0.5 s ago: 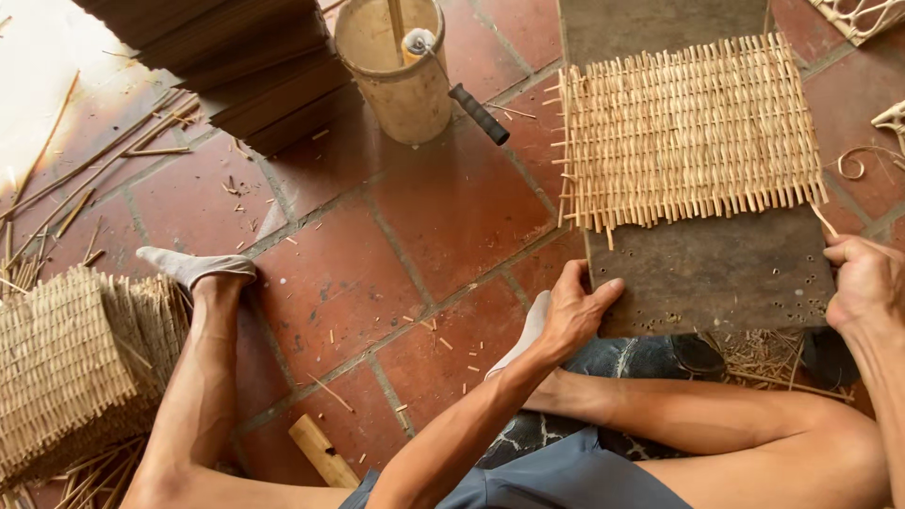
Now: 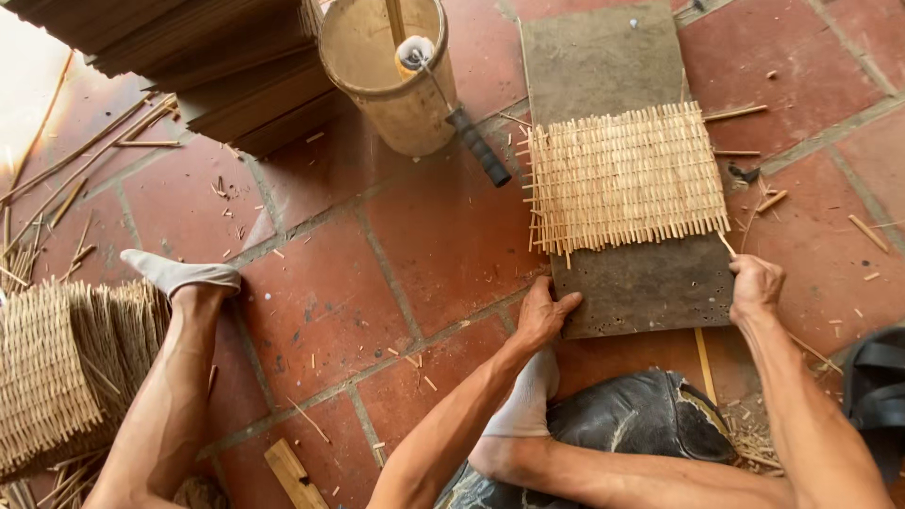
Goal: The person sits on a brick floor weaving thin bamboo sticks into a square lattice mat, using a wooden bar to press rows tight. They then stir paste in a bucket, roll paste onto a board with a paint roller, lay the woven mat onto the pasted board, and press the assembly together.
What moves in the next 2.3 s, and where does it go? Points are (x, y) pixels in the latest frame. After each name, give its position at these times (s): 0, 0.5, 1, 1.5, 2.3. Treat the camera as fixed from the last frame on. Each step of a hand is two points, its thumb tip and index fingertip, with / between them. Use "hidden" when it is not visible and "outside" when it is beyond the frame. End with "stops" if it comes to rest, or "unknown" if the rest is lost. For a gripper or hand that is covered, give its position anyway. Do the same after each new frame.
dark rectangular board: (625, 163) (608, 161) (602, 153) (602, 156) (620, 135)
woven bamboo mat: (625, 178) (609, 174) (605, 173) (607, 176) (625, 159)
small bunch of loose bamboo sticks: (734, 116) (734, 116) (734, 116) (715, 138) (817, 276)
left hand: (578, 293)/(558, 280) (572, 293)/(546, 281) (555, 291)/(540, 299) (548, 302)/(545, 309) (562, 301)/(561, 294)
right hand: (734, 250)/(727, 243) (716, 243)/(714, 230) (715, 251)/(711, 233) (708, 138)/(708, 131) (640, 338)/(640, 339)

